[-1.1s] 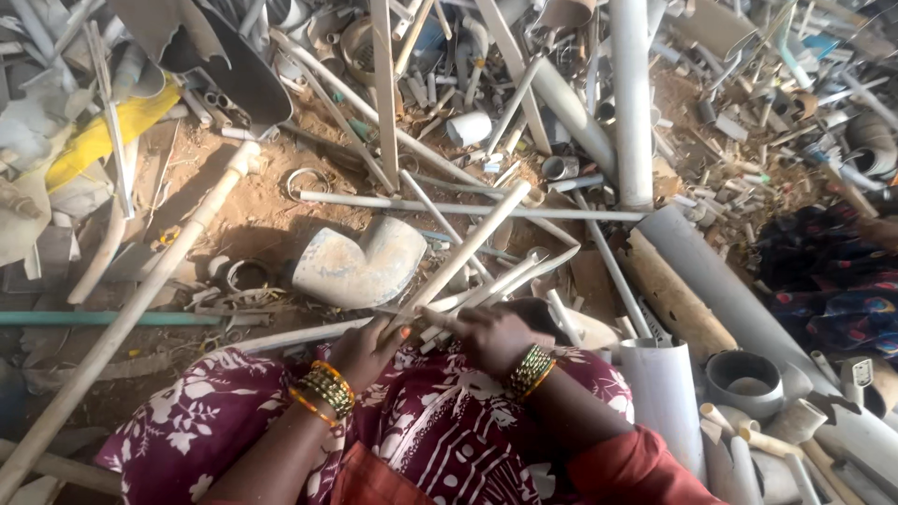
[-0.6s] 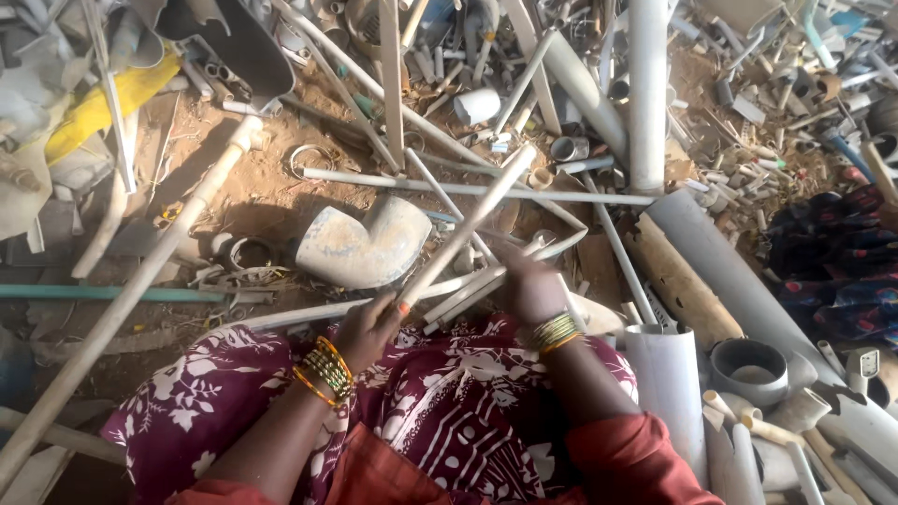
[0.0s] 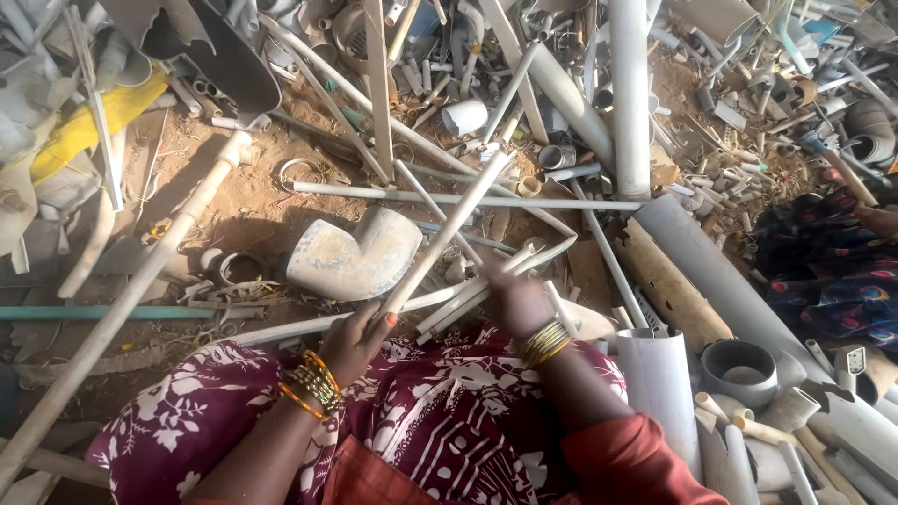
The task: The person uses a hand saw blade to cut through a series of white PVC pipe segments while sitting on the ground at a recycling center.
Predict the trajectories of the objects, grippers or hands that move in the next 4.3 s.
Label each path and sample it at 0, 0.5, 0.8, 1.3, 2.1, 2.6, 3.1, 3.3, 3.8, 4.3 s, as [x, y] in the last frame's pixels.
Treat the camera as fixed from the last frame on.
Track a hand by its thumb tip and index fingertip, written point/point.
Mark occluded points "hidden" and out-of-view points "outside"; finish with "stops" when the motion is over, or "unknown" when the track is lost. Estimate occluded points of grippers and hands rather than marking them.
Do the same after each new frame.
thin white PVC pipe: [435, 248] [444, 265] [463, 284] [454, 275] [431, 274] [427, 277] [426, 281] [424, 281] [424, 277] [423, 285]
red hand saw blade: [491, 267] [455, 304] [564, 224] [572, 201] [437, 303] [492, 267] [514, 251] [485, 279] [467, 290] [445, 294]
left hand: [393, 317]/[387, 307] [403, 331]/[395, 322] [416, 344]/[407, 313] [396, 325]/[389, 304] [396, 322]/[383, 301] [389, 328]/[375, 317] [387, 327]/[375, 312] [383, 326]/[377, 305] [398, 318]/[379, 303] [391, 321]/[380, 307]
right hand: [492, 286]/[480, 266] [480, 300]/[466, 275] [557, 249]/[561, 211] [562, 247]/[586, 212] [476, 299]/[466, 284] [481, 316]/[492, 302] [507, 281]/[504, 254] [481, 319]/[486, 297] [468, 316]/[470, 295] [466, 313]/[469, 305]

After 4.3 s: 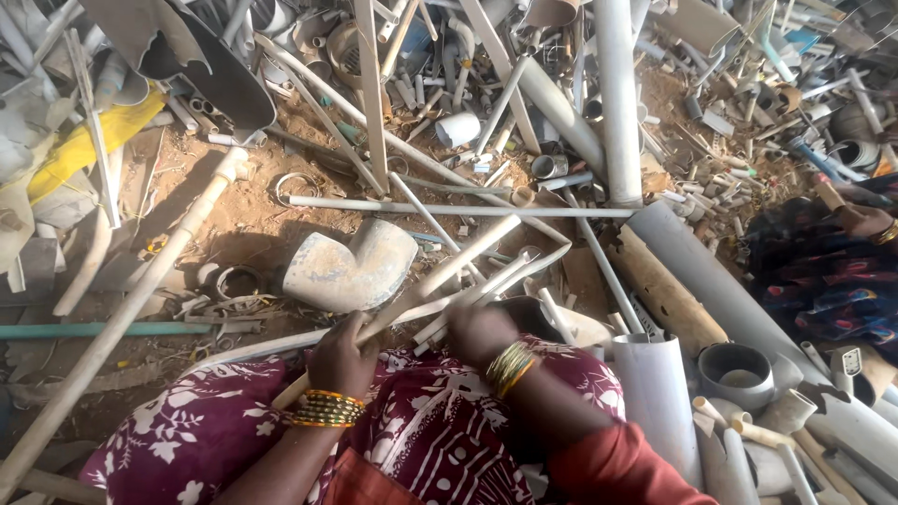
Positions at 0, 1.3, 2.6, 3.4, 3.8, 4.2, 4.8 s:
thin white PVC pipe: [413, 296] [407, 302] [410, 295] [411, 280] [420, 291] [422, 288] [431, 310]
red hand saw blade: [435, 304] [523, 242] [524, 237] [429, 310] [409, 324] [402, 330] [554, 203]
left hand: [381, 333]/[370, 319] [373, 333]/[362, 319] [382, 333]/[364, 322] [379, 326]/[365, 332] [387, 332]/[370, 323] [389, 330]/[370, 333] [392, 352]/[379, 324]
right hand: [456, 323]/[459, 314] [514, 291]/[515, 235] [523, 272]/[515, 229] [470, 318]/[448, 290] [446, 324]/[448, 323] [443, 330]/[434, 319] [515, 253]/[547, 211]

